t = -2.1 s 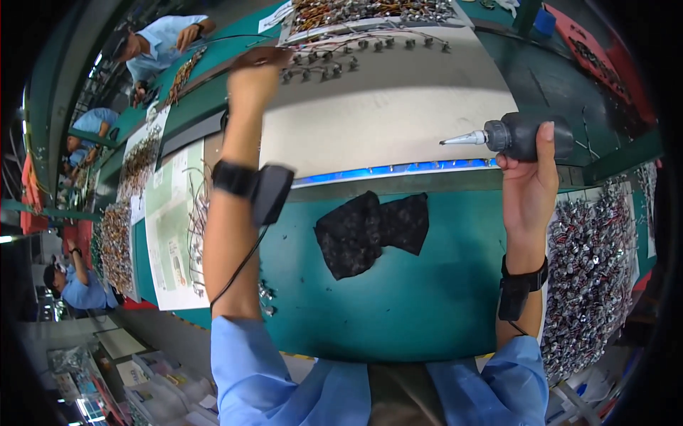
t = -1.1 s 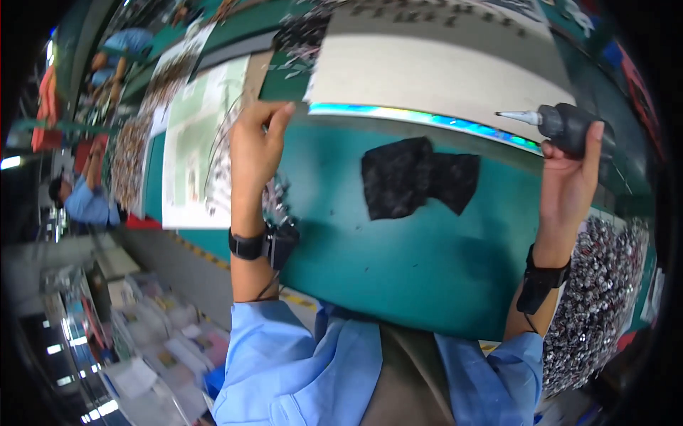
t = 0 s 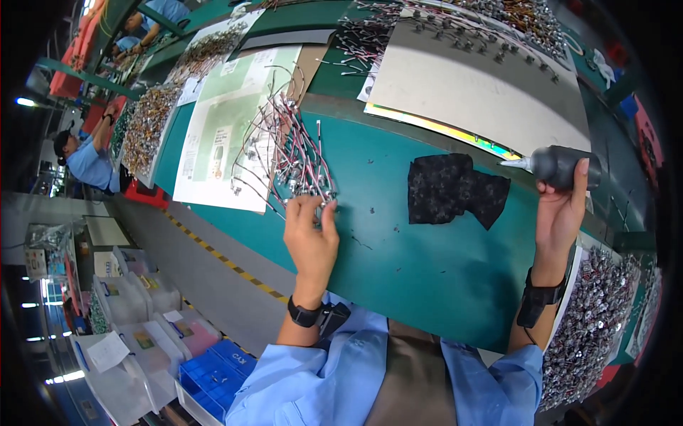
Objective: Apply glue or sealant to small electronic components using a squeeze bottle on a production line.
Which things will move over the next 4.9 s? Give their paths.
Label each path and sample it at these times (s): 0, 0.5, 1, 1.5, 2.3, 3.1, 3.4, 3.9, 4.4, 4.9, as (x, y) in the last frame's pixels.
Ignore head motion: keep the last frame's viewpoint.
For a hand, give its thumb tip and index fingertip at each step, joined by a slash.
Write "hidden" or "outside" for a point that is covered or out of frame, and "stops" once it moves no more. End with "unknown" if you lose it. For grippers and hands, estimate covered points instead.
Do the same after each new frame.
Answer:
dark squeeze glue bottle: (557, 167) (556, 171) (546, 178) (544, 179) (540, 181) (542, 180) (541, 176) (561, 168) (560, 174) (550, 176)
small metal component with wires: (318, 209) (436, 154) (441, 169) (446, 178) stops
left hand: (332, 204)/(323, 199) (435, 159)/(437, 150) (438, 175)/(442, 166) (444, 183)/(445, 173) (443, 182)/(447, 173) unknown
right hand: (588, 165)/(571, 155) (584, 167)/(565, 153) (562, 180)/(555, 155) unknown

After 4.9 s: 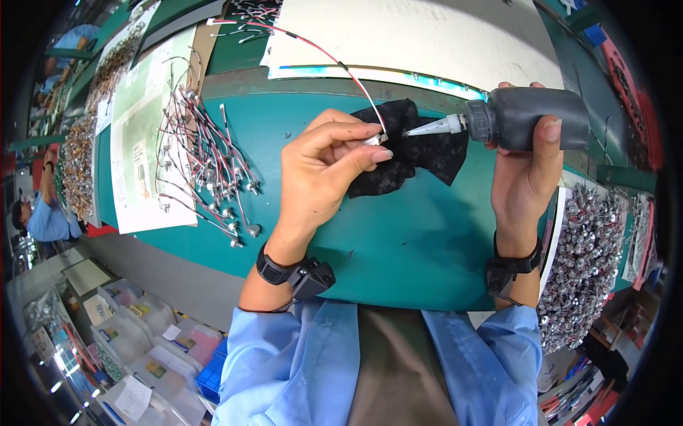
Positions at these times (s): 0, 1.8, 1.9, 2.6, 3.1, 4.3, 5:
dark squeeze glue bottle: (526, 119) (609, 145) (610, 145) (616, 142) (611, 132) (632, 151) (633, 152)
black cloth: (408, 148) (408, 148) (408, 148) (408, 148) (408, 148) (408, 148) (393, 199)
small metal component with wires: (377, 138) (358, 130) (359, 130) (354, 139) (338, 150) outside outside
left hand: (373, 151)/(376, 133) (356, 137)/(361, 120) (356, 137)/(362, 120) (351, 143)/(354, 123) (322, 160)/(329, 137) outside (377, 248)/(385, 220)
right hand: (558, 123)/(528, 84) (627, 149)/(616, 108) (632, 151)/(619, 111) (641, 151)/(625, 116) (640, 146)/(621, 111) (652, 168)/(640, 136) unknown

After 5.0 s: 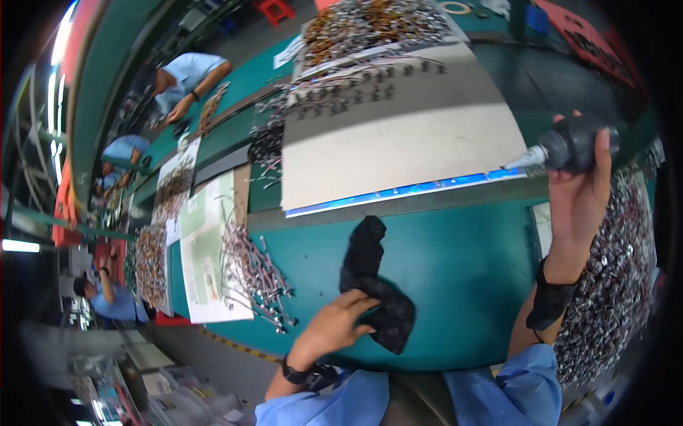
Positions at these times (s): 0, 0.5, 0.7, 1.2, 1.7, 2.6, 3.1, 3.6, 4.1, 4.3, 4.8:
dark squeeze glue bottle: (573, 145) (448, 177) (439, 184) (437, 190) (439, 191) (415, 204) (400, 222) (400, 225) (397, 227) stops
black cloth: (376, 288) (409, 249) stops
small metal component with wires: (288, 292) (288, 292) (288, 292) (288, 285) (306, 231) (335, 245) (336, 254) stops
left hand: (374, 324)/(376, 303) (372, 292)/(364, 278) (294, 295)/(286, 290) (292, 287)/(286, 283) (305, 236)/(304, 223) (335, 252)/(333, 240) (339, 261)/(334, 249) (342, 264)/(337, 251) unknown
right hand: (606, 138)/(576, 114) (462, 154)/(443, 147) (449, 161)/(432, 160) (448, 168)/(433, 163) (451, 169)/(438, 160) (416, 194)/(418, 171) (398, 235)/(407, 182) (397, 240)/(409, 181) (390, 247)/(410, 181) (391, 247)/(408, 182) (387, 250)/(405, 184)

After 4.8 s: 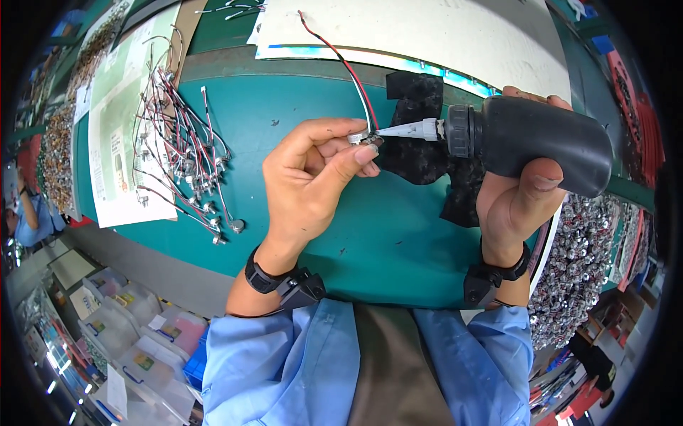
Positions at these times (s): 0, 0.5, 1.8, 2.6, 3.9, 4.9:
dark squeeze glue bottle: (531, 141) (530, 146) (588, 120) (551, 148) (647, 183) (531, 91)
small metal component with wires: (365, 138) (366, 140) (349, 139) hidden outside hidden
left hand: (363, 151)/(360, 127) (362, 150)/(360, 124) (345, 149)/(356, 122) unknown
right hand: (555, 185)/(548, 90) (548, 195)/(549, 93) (613, 132)/(590, 94) (569, 187)/(556, 92) (658, 204)/(655, 185) (543, 78)/(519, 83)

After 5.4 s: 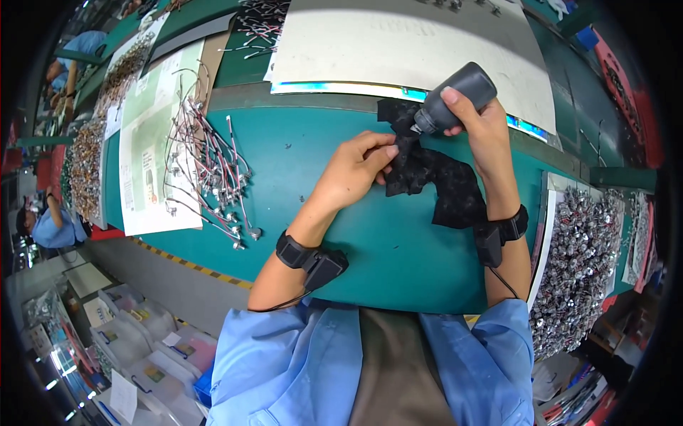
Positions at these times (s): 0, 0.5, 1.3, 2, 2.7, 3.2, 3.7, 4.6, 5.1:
dark squeeze glue bottle: (456, 98) (461, 96) (516, 92) (519, 89) (516, 93) (522, 100) (500, 114) (481, 134) (483, 134)
black cloth: (426, 167) (425, 167) (412, 164) stops
small metal component with wires: (255, 232) (255, 232) (255, 232) (255, 232) (266, 220) (266, 109) (338, 130) (357, 145) (356, 145)
left hand: (394, 147)/(395, 152) (390, 147)/(382, 155) (346, 157)/(339, 144) (243, 238)/(235, 237) (278, 214)/(264, 211) (269, 115)/(270, 102) (339, 137)/(339, 119) (357, 154)/(357, 138) (356, 154)/(356, 138)
right hand: (448, 89)/(447, 95) (451, 94)/(453, 95) (544, 80)/(516, 74) (537, 80)/(504, 76) (536, 84)/(509, 78) (544, 88)/(520, 79) (536, 108)/(502, 81) (490, 161)/(501, 91) (490, 163)/(503, 90)

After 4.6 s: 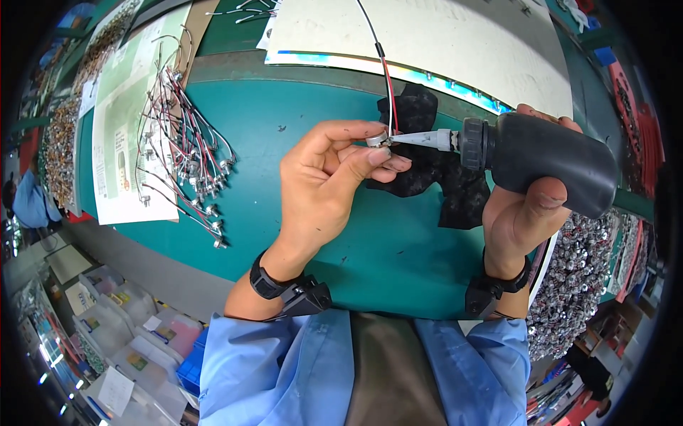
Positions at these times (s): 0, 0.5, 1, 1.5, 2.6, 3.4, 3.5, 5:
dark squeeze glue bottle: (539, 159) (543, 160) (545, 161) (547, 161) (549, 161) (603, 137) (595, 135) (549, 159)
small metal component with wires: (380, 140) (379, 139) (378, 141) (379, 141) (379, 141) (370, 135) (367, 133) hidden
left hand: (377, 150)/(379, 129) (378, 150)/(379, 129) (378, 151)/(377, 129) (375, 150)/(377, 127) (368, 147)/(376, 124) (358, 145)/(363, 120) (355, 143)/(359, 118) unknown
right hand: (556, 202)/(559, 110) (556, 204)/(564, 112) (559, 204)/(562, 111) (556, 205)/(560, 109) (561, 207)/(561, 110) (632, 159)/(607, 114) (632, 159)/(605, 113) (582, 200)/(550, 105)

